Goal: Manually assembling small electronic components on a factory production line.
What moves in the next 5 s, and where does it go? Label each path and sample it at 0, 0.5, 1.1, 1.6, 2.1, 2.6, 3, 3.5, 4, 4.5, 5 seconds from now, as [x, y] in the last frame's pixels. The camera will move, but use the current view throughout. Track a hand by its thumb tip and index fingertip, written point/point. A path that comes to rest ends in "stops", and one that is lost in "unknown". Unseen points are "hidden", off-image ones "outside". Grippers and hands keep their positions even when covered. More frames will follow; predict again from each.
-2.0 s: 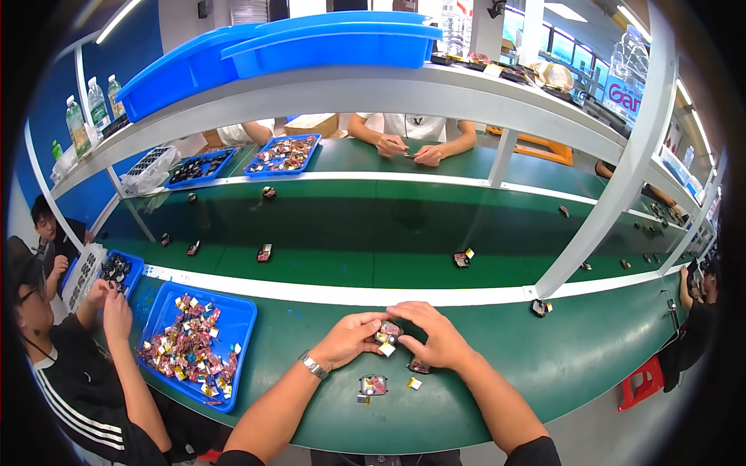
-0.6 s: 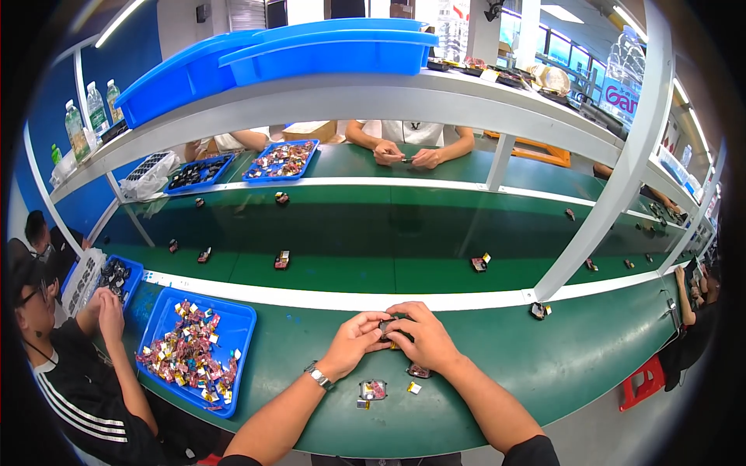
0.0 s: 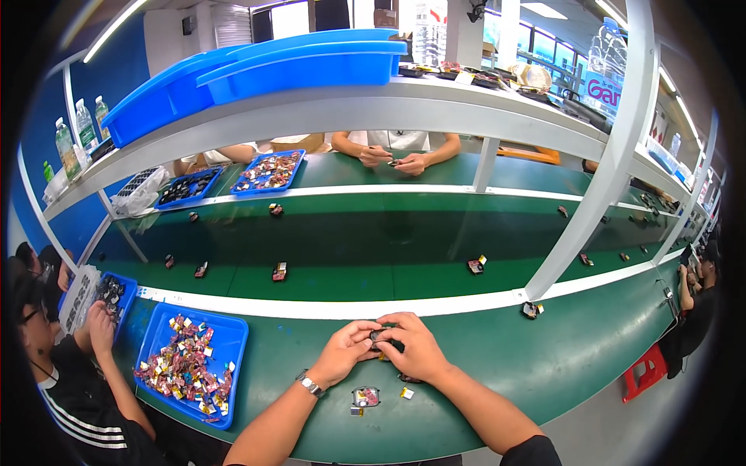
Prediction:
black module with red circuit board and battery: [382, 339] [382, 338] [376, 337] [378, 338] [372, 335] [368, 335] [367, 334] [369, 336] [374, 336] [377, 336] [418, 282]
left hand: [370, 341]/[378, 328] [367, 338]/[375, 327] [363, 337]/[371, 326] [365, 338]/[373, 327] [366, 334]/[374, 321] [367, 334]/[376, 322] [368, 333]/[377, 322] [369, 335]/[378, 324] [369, 334]/[373, 326] [370, 339]/[373, 326] [353, 325]/[355, 313]
right hand: [380, 347]/[379, 341] [378, 347]/[375, 339] [375, 346]/[371, 336] [379, 347]/[374, 338] [382, 339]/[378, 331] [381, 341]/[377, 332] [382, 339]/[380, 332] [383, 338]/[381, 334] [380, 335]/[381, 324] [380, 334]/[380, 326] [427, 275]/[430, 271]

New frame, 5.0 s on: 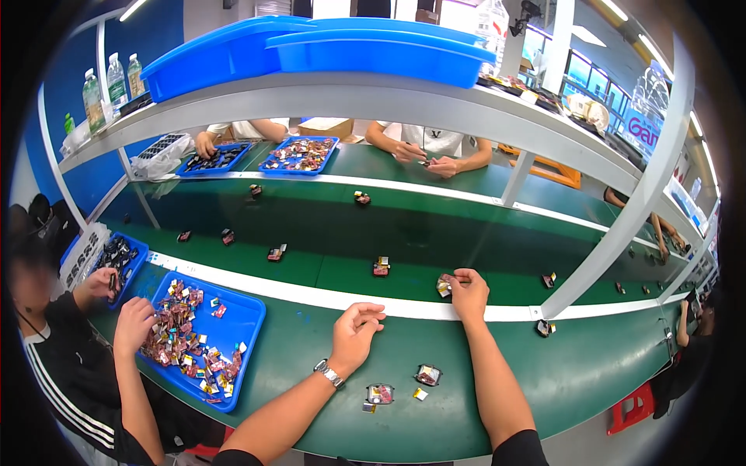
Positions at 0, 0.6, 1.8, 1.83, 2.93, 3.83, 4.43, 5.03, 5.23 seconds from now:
black module with red circuit board and battery: [446, 285] [537, 289] stops
black module with red circuit board and battery: [381, 267] [393, 273] [411, 341] [410, 341] [422, 342] stops
left hand: [374, 320]/[377, 308] [359, 307]/[361, 302] [389, 334]/[398, 322] [389, 334]/[399, 322] [388, 339]/[399, 328] [389, 336]/[397, 326] stops
right hand: [450, 280]/[453, 276] [387, 283]/[401, 268] [406, 345]/[405, 336] [407, 345]/[407, 337] [400, 350]/[399, 343] [397, 345]/[393, 337] [394, 348]/[391, 336] [395, 348]/[391, 333] [399, 340]/[398, 330]

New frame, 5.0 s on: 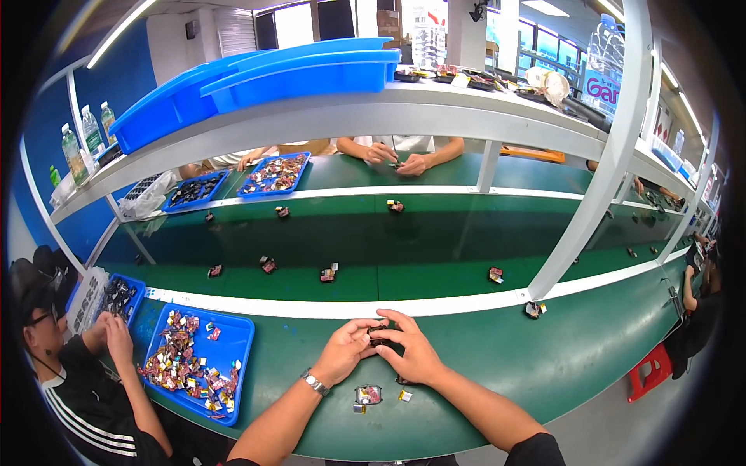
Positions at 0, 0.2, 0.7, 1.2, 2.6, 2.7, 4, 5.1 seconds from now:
black module with red circuit board and battery: [380, 337] [376, 335] [374, 337] [374, 338] [377, 333] [377, 334] [406, 298] [450, 275]
black module with red circuit board and battery: [328, 274] [328, 274] [328, 274] [328, 274] [328, 274] [328, 274] [328, 274] [367, 362]
right hand: [379, 348]/[374, 334] [382, 341]/[379, 331] [386, 343]/[383, 334] [387, 342]/[385, 335] [385, 340]/[387, 334] [385, 341]/[387, 334] [405, 298]/[407, 286] [391, 360]/[394, 346]

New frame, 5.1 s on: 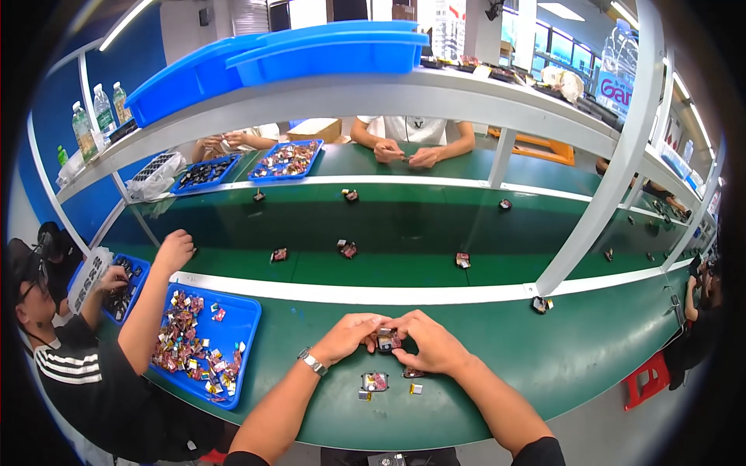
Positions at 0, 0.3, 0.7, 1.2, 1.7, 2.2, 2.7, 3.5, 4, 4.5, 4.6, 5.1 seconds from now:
black module with red circuit board and battery: [387, 339] [384, 323] [392, 322] [391, 319] [398, 323] [398, 322] [401, 324] [403, 323] [400, 322] [396, 320] [391, 320] [385, 322]
left hand: [378, 320]/[391, 323] [375, 321]/[386, 305] [383, 328]/[392, 314] [383, 327]/[390, 314] [384, 328]/[391, 316] [387, 332]/[393, 316] [383, 328]/[390, 317] [380, 327]/[387, 317] stops
right hand: [399, 348]/[403, 334] [397, 337]/[388, 320] [393, 327]/[392, 316] [396, 327]/[396, 322] [398, 330]/[397, 324] [395, 332]/[394, 326] [394, 337]/[393, 331] [391, 335]/[388, 327] [388, 335]/[384, 325] [389, 335]/[385, 325] [388, 335]/[383, 325] [396, 330]/[391, 321]

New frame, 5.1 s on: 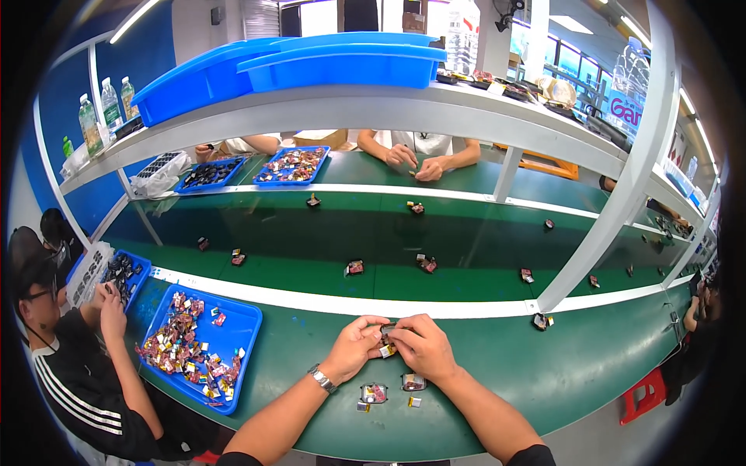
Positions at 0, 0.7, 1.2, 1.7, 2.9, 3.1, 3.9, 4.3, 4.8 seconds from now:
black module with red circuit board and battery: [388, 337] [390, 338] [387, 338] [396, 337] hidden hidden [514, 281] stops
black module with red circuit board and battery: [427, 263] [427, 263] [427, 263] [427, 263] [427, 263] [479, 257] [395, 348] [399, 347] [405, 343]
left hand: [380, 333]/[387, 323] [380, 334]/[388, 324] [380, 333]/[387, 325] [381, 334]/[387, 324] [384, 334]/[392, 322] [384, 333]/[393, 322] [379, 333]/[394, 325] [389, 343]/[399, 333] [388, 343]/[398, 331]
right hand: [397, 341]/[393, 333] [402, 340]/[396, 333] [395, 340]/[394, 333] [392, 339]/[393, 331] [465, 276]/[478, 270] [469, 275]/[479, 269] [406, 356]/[398, 340] [402, 355]/[403, 348] [401, 350]/[401, 345]

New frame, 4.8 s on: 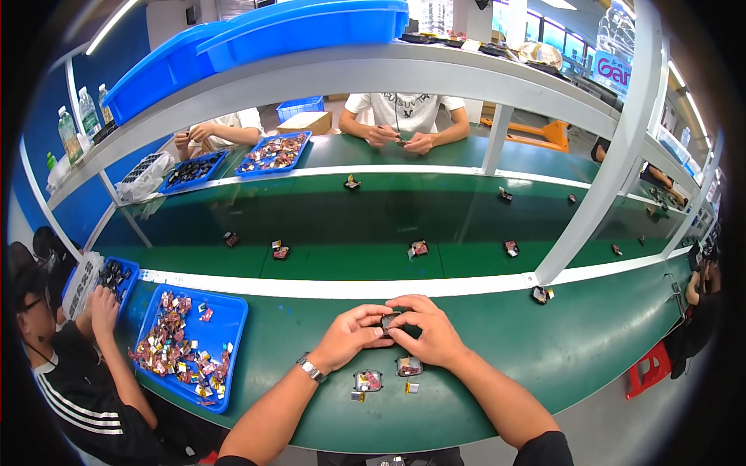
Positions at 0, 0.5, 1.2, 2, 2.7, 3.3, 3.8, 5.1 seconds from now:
black module with red circuit board and battery: [390, 324] [399, 326] [398, 324] [400, 323] [396, 324] [392, 321] [394, 325] [438, 282]
right hand: [394, 333]/[394, 328] [393, 335]/[391, 329] [387, 335]/[382, 325] [389, 333]/[384, 324] [393, 326]/[390, 319] [391, 328]/[387, 321] [392, 327]/[388, 319] [406, 283]/[406, 274]

